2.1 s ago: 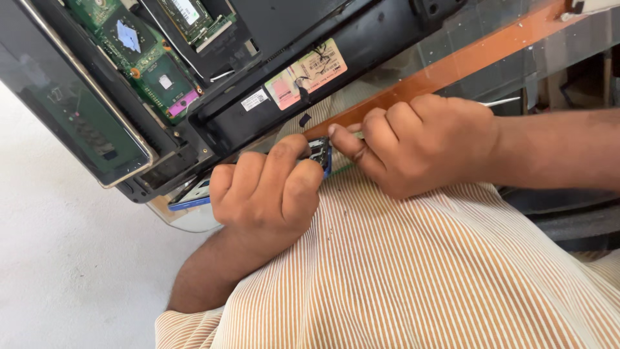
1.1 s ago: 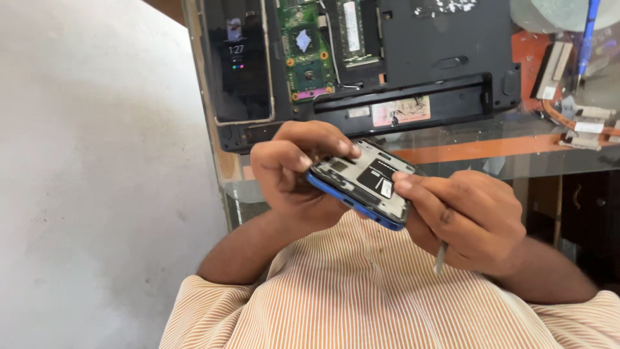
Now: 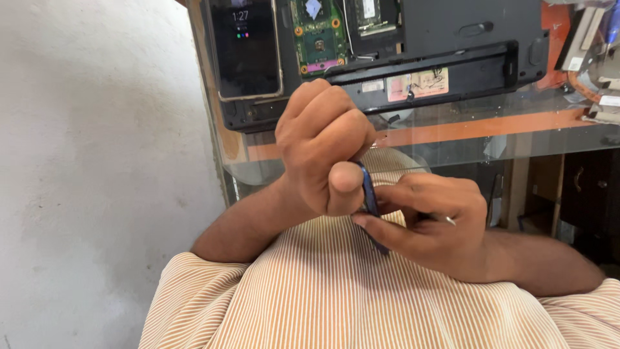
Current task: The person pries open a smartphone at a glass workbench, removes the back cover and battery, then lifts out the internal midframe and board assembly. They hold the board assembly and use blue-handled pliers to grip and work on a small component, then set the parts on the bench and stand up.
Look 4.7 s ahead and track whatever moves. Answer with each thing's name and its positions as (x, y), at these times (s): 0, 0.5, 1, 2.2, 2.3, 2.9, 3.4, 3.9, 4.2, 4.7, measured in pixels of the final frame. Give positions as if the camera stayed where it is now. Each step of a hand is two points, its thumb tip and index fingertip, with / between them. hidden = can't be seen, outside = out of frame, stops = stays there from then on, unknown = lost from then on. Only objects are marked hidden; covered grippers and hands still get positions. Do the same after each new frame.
smartphone body with black battery: (369, 199) (392, 224) (389, 219) (410, 221) (415, 226) (405, 193) (413, 197) (408, 191) (402, 194) (353, 172)
blue phone back frame: (370, 194) (383, 191) (383, 215) (401, 184) (406, 191) (403, 184) (392, 171) (379, 165) (371, 163) (353, 171)
metal tweezers: (449, 220) (466, 230) hidden hidden hidden hidden hidden (577, 244) (558, 221) (445, 198)
left hand: (354, 179)/(359, 148) (401, 222)/(376, 173) (411, 242)/(380, 189) (424, 179)/(402, 160) (430, 183)/(409, 162) (426, 172)/(406, 157) (416, 155)/(391, 146) (402, 147)/(376, 143) (392, 145)/(368, 146) (312, 116)/(297, 122)
right hand: (363, 220)/(370, 193) (408, 249)/(398, 210) (433, 249)/(417, 223) (434, 244)/(418, 216) (443, 247)/(423, 216) (451, 264)/(420, 228) (443, 250)/(429, 225) (456, 250)/(418, 218) (441, 236)/(427, 215) (422, 215)/(412, 194)

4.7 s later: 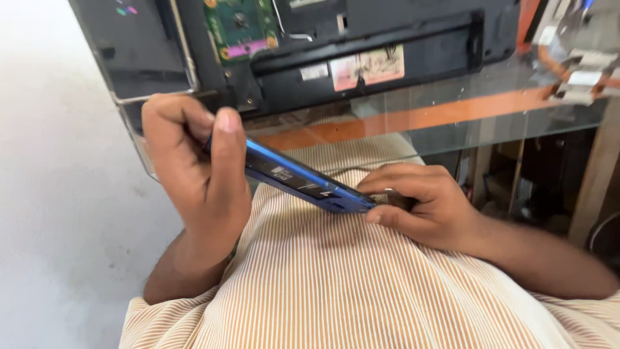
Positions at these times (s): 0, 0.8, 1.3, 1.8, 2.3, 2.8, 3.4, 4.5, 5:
smartphone body with black battery: (291, 177) (360, 175) (357, 168) (342, 147) (421, 106) (414, 119) (380, 140) (335, 143) (333, 149)
blue phone back frame: (291, 176) (389, 183) (381, 167) (339, 191) (269, 192) (311, 65) outside stops
metal tweezers: (397, 197) (518, 202) (443, 183) (476, 166) (510, 149) (514, 176) (503, 169) outside hidden
long teal phone motherboard: hidden hidden hidden (360, 140) (488, 82) (480, 112) (439, 129) (380, 152) (379, 156)
left hand: (228, 116)/(211, 123) (413, 246)/(382, 140) (358, 181)/(346, 146) (332, 202)/(321, 177) (280, 238)/(281, 215) unknown
right hand: (373, 218)/(363, 193) (460, 210)/(418, 139) (381, 172)/(385, 150) (361, 183)/(354, 155) (455, 120)/(464, 100) (473, 141)/(469, 112) (435, 156)/(432, 128) outside unknown

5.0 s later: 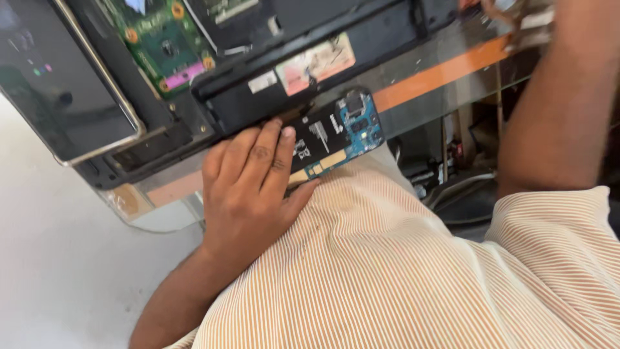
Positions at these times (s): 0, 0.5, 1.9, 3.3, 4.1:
blue precision screwdriver: hidden hidden (387, 166) (378, 166) (354, 178)
left hand: (315, 184)/(288, 133) (313, 192)/(278, 155) (69, 175)/(79, 162) (330, 177)/(320, 162) (228, 112)/(222, 90)

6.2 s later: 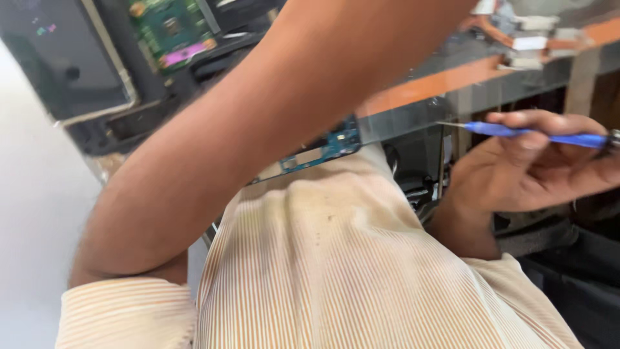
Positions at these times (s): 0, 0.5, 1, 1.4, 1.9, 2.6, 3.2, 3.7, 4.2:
smartphone body with black battery: (310, 147) (310, 147) (310, 147) (292, 130) (286, 127) (291, 127) (283, 125) (277, 139) (285, 125)
blue precision screwdriver: (533, 135) (428, 195) (331, 219) (325, 206) (301, 193) (301, 192) (236, 202) (231, 213) (243, 200)
long teal phone motherboard: (337, 145) (337, 145) (337, 145) (329, 140) (320, 137) (324, 136) (326, 129) (333, 141) (337, 130)
right hand: (532, 135)/(616, 144) (413, 201)/(449, 181) (329, 242)/(341, 268) (319, 224)/(332, 240) (300, 211)/(302, 226) (303, 210)/(299, 224) (230, 224)/(207, 231) (218, 244)/(204, 240) (259, 236)/(235, 226)

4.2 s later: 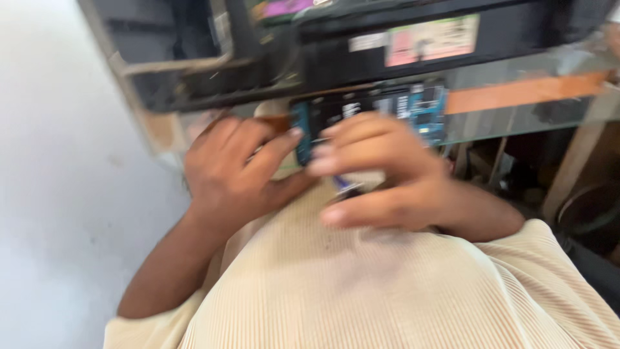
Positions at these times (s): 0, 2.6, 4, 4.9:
smartphone body with black battery: (368, 109) (452, 140) (378, 115) (352, 119)
blue precision screwdriver: (341, 184) hidden (530, 49) (530, 49)
long teal phone motherboard: (426, 124) (451, 149) (411, 132) (412, 163)
left hand: (313, 167)/(291, 138) (477, 106)/(483, 80) (358, 143)/(360, 99) (348, 168)/(345, 154)
right hand: (347, 221)/(339, 211) (492, 105)/(493, 97) (432, 94)/(440, 86) (455, 105)/(458, 88)

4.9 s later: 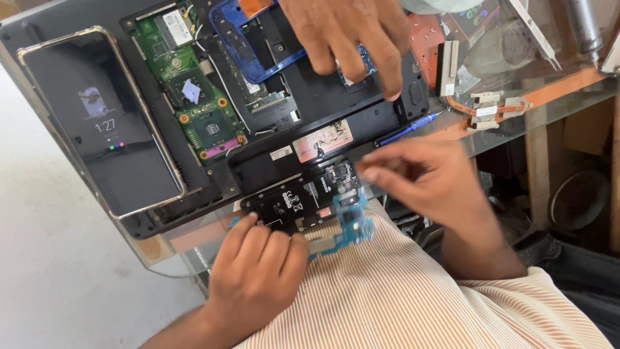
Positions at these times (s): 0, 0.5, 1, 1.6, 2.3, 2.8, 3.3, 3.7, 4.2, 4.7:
long teal phone motherboard: (347, 231) (264, 306) (265, 300) (263, 308) (231, 121) (170, 125) (156, 160) (136, 159) (136, 160) (142, 165)
small blue circuit board: (356, 64) (356, 64) (356, 64) (372, 51) (358, 150) (337, 162) (344, 174) (336, 181) stops
left hand: (299, 246)/(293, 236) (249, 284)/(224, 273) (237, 284)/(216, 278) (231, 287)/(220, 285) (323, 175)/(276, 191) (283, 187)/(250, 200) (286, 192)/(249, 198) (282, 195)/(238, 205) (282, 191)/(240, 204) (286, 195)/(243, 209)
right hand: (371, 174)/(370, 160) (404, 87)/(434, 27) (380, 96)/outside (381, 81)/outside (385, 168)/(415, 66) (372, 170)/(363, 115) (374, 206)/(371, 199) (375, 183)/(374, 201) (369, 196)/(372, 197) (362, 201)/(368, 197)

